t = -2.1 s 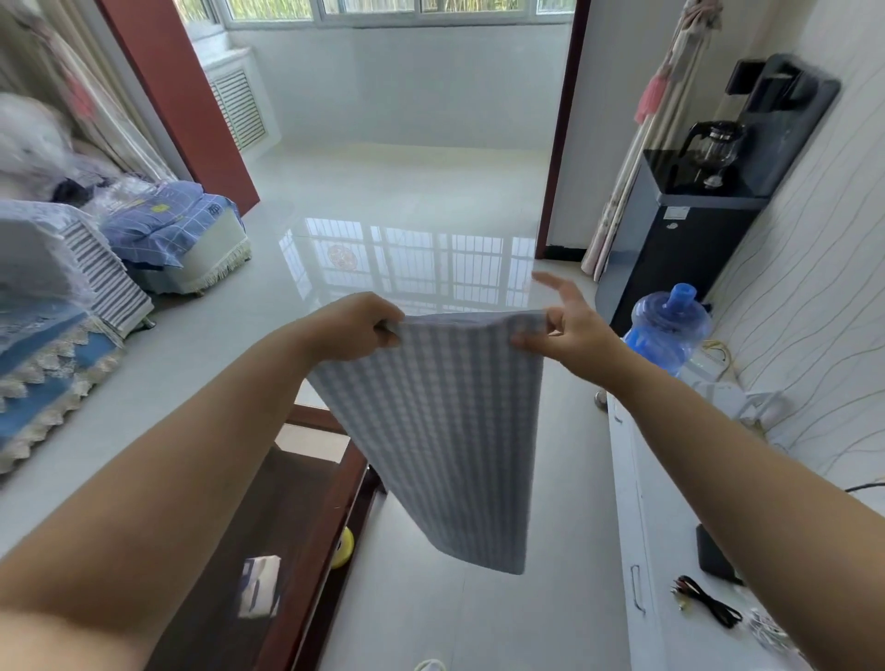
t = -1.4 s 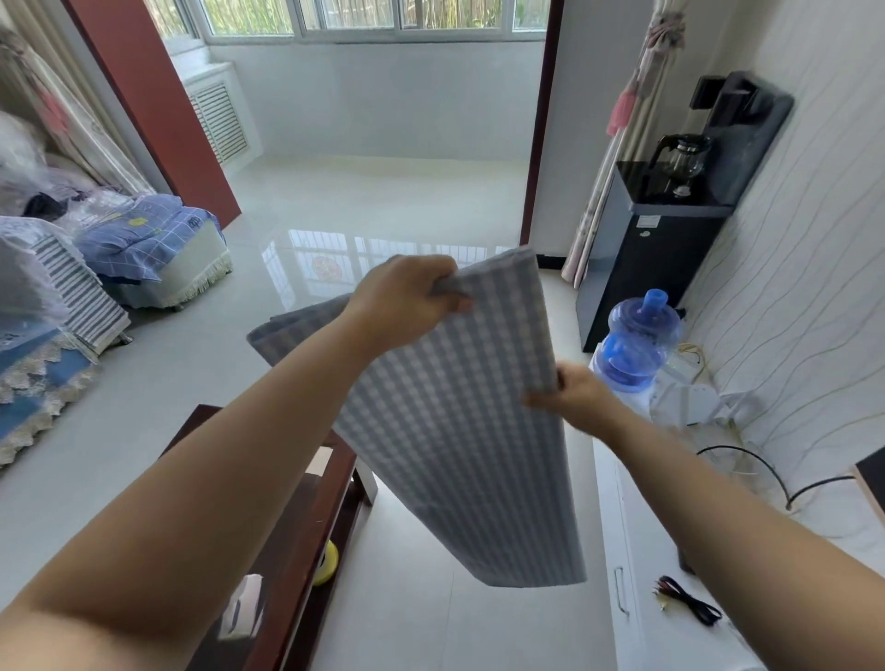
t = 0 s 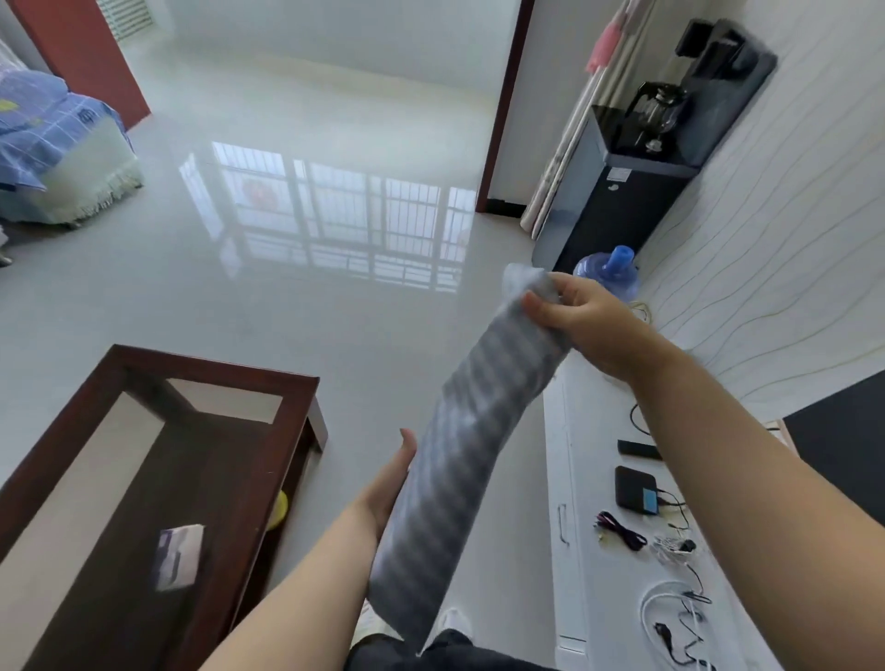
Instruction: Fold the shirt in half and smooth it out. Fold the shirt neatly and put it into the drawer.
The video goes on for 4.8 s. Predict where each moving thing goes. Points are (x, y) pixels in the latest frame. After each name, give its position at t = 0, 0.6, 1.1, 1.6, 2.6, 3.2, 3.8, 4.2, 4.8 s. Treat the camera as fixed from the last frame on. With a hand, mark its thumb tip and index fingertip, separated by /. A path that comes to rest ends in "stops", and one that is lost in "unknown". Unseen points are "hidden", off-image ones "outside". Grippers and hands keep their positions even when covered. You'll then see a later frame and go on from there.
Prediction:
blue and white checked shirt: (459, 443) (481, 465) (468, 482) (446, 501) (205, 277) (163, 465) (167, 520) (193, 539) (201, 556)
left hand: (410, 426)/(459, 455) (389, 400)/(431, 419) (403, 428)/(393, 442) (367, 448)/(367, 466) (85, 204)/(83, 201) (48, 535)/(37, 553) (43, 587)/(0, 586) (99, 547)/(65, 559) (107, 536)/(84, 540)
right hand: (514, 292)/(510, 308) (584, 348)/(563, 354) (556, 421)/(569, 431) (534, 428)/(548, 418) (304, 200)/(314, 192) (236, 510)/(249, 514) (208, 594)/(212, 586) (215, 530)/(246, 523) (213, 531)/(207, 530)

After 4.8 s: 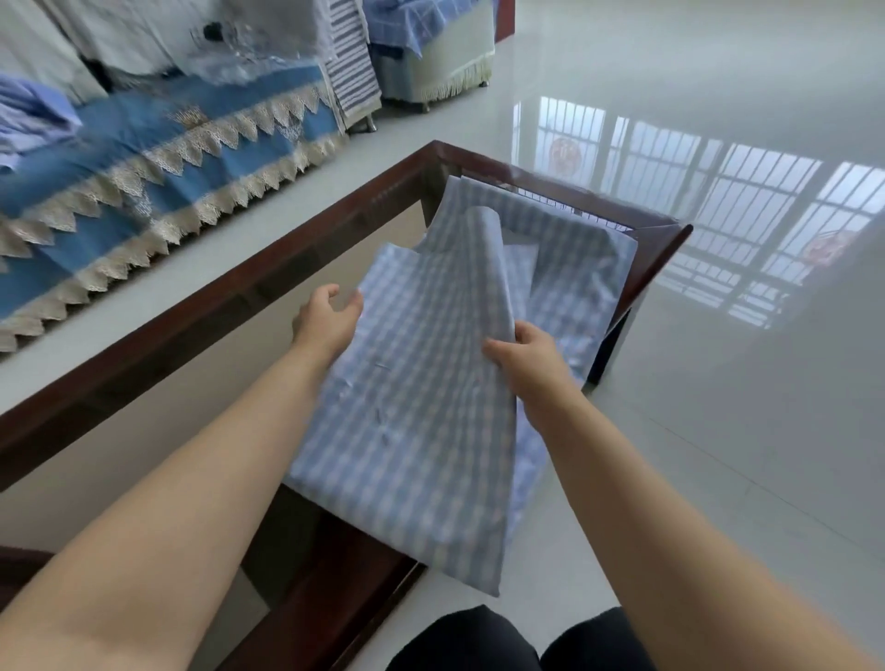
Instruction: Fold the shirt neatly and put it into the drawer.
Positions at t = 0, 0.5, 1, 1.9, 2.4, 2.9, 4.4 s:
blue and white checked shirt: (449, 387) (342, 474) (292, 582) (283, 643) outside outside (479, 376)
left hand: (359, 288)/(336, 287) outside/(42, 474) outside outside outside unknown
right hand: (487, 348)/(478, 344) (197, 651)/(213, 657) outside outside outside outside (571, 364)/(572, 378)

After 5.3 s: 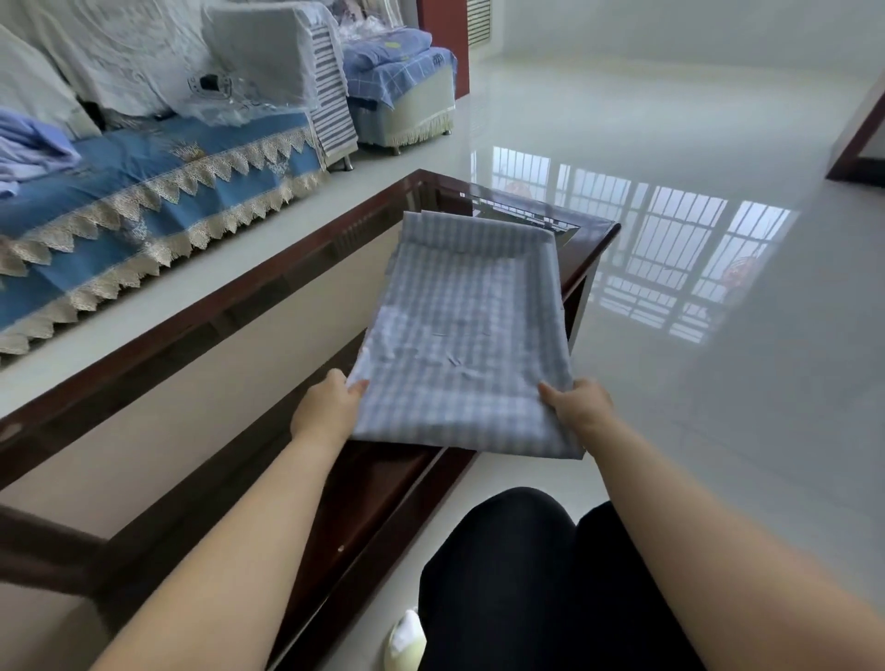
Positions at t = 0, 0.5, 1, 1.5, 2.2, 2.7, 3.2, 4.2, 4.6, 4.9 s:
blue and white checked shirt: (470, 339) (467, 341) (395, 381) (404, 404) (405, 398) (416, 406) (407, 396) (400, 390) (397, 396) (379, 378)
left hand: (361, 371)/(342, 394) (439, 455)/(455, 402) (459, 510)/(440, 454) (362, 317)/(343, 289) (310, 300)/(303, 281) (328, 323)/(292, 322) (296, 329)/(291, 323) (330, 310)/(313, 292) (302, 310)/(290, 296) (391, 357)/(383, 336)
right hand: (538, 380)/(551, 393) (560, 388)/(581, 385) (513, 399)/(527, 378) (464, 337)/(480, 311) (372, 285)/(375, 264) (408, 297)/(421, 271) (436, 286)/(443, 288) (376, 275)/(367, 245) (376, 285)/(384, 263) (387, 357)/(383, 338)

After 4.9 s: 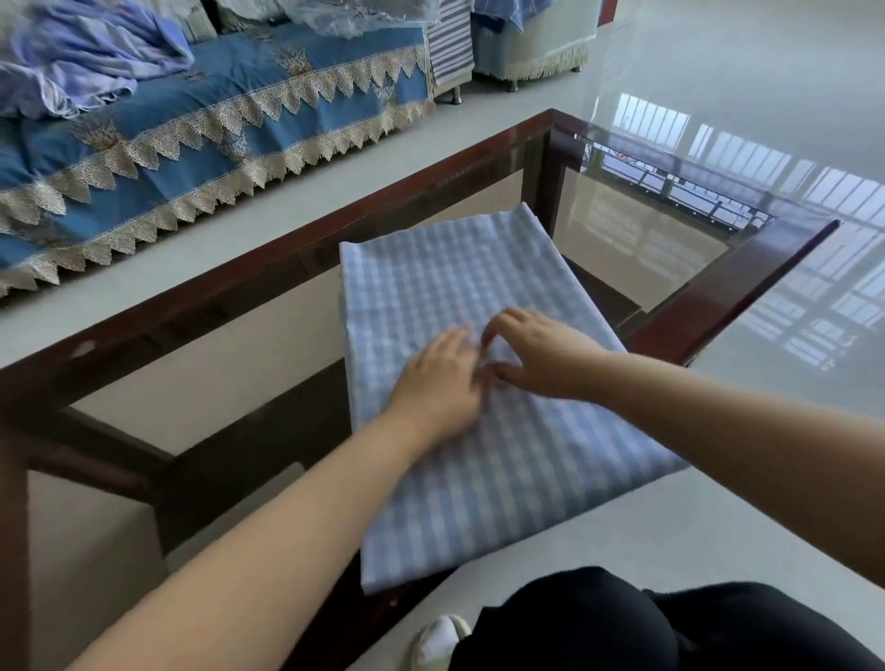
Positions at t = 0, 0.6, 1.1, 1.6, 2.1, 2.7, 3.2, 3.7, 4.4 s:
blue and white checked shirt: (470, 387) (481, 399) (483, 398) (487, 410) (495, 408) (484, 381) (484, 357) (460, 327) (481, 393)
left hand: (493, 366)/(483, 332) (374, 463)/(401, 433) (390, 468)/(399, 430) (430, 469)/(415, 413) (524, 587)/(473, 454) (470, 540)/(486, 463) (451, 444)/(421, 467) (359, 392)/(344, 419) (342, 421)/(335, 456)
right hand: (487, 364)/(484, 336) (656, 432)/(618, 378) (643, 443)/(638, 363) (662, 476)/(649, 447) (600, 498)/(611, 388) (642, 509)/(618, 402) (629, 423)/(614, 375) (587, 308)/(600, 328) (640, 350)/(648, 411)

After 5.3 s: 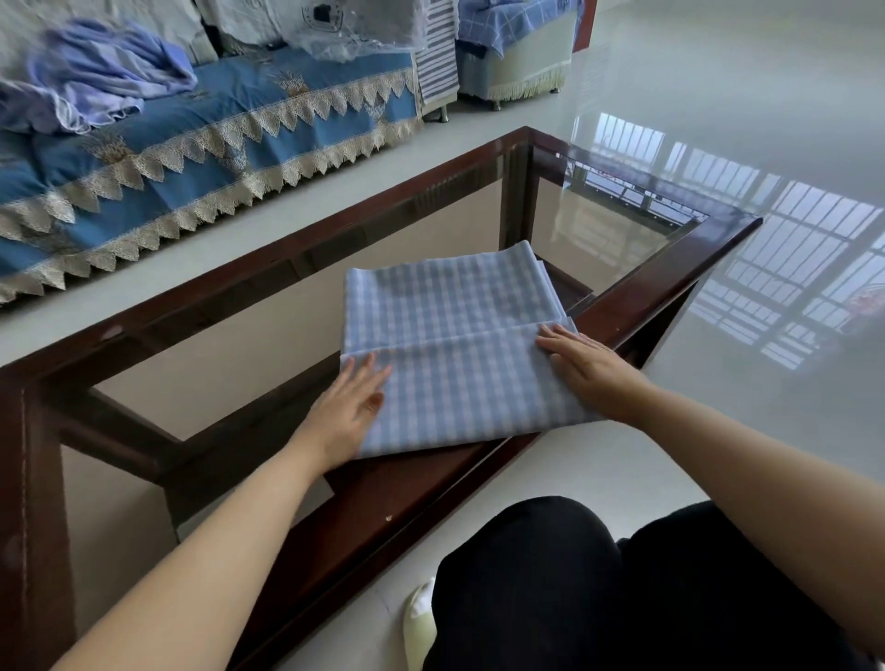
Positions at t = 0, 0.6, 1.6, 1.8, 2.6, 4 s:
blue and white checked shirt: (456, 356) (467, 346) (480, 342) (481, 346) outside outside
left hand: (388, 388)/(388, 364) (341, 419)/(355, 386) (429, 336)/(416, 310) (434, 343)/(419, 316) (814, 472)/(809, 440) outside
right hand: (546, 356)/(534, 334) (576, 375)/(570, 356) (561, 303)/(606, 304) (563, 315)/(615, 328) outside outside

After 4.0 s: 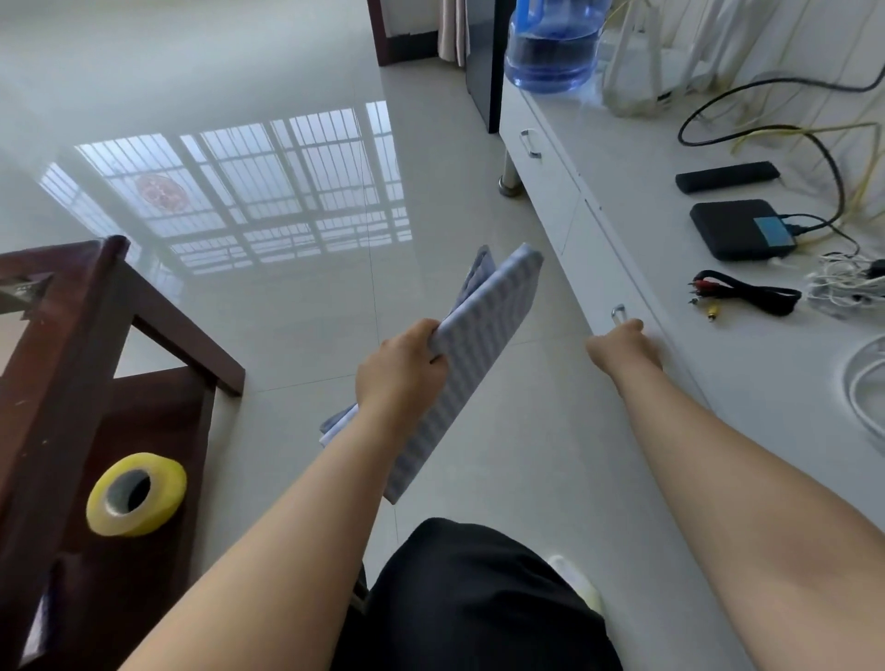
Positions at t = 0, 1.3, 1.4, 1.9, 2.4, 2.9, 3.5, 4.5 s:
blue and white checked shirt: (456, 360) (426, 366) (440, 361) (548, 341) (676, 386) (677, 390) (677, 390) hidden
white cabinet drawer: (613, 297) (604, 368) (604, 368) (604, 368) (604, 368) (586, 376) (619, 373) (649, 338)
green and white book: hidden (579, 448) (568, 447) (623, 445) (623, 445) (623, 445) (623, 445) hidden
left hand: (428, 349)/(439, 333) (406, 345)/(414, 328) (415, 342)/(423, 326) (506, 312)/(498, 308) (612, 382)/(611, 352) (518, 383)/(507, 396) (555, 338)/(546, 371) (678, 368)/(671, 368)
right hand: (608, 352)/(627, 340) (586, 415)/(621, 435) (571, 417)/(592, 430) (648, 347)/(633, 350) (739, 349)/(725, 343) (693, 372)/(698, 337) (701, 370)/(703, 334) (692, 380)/(695, 333)

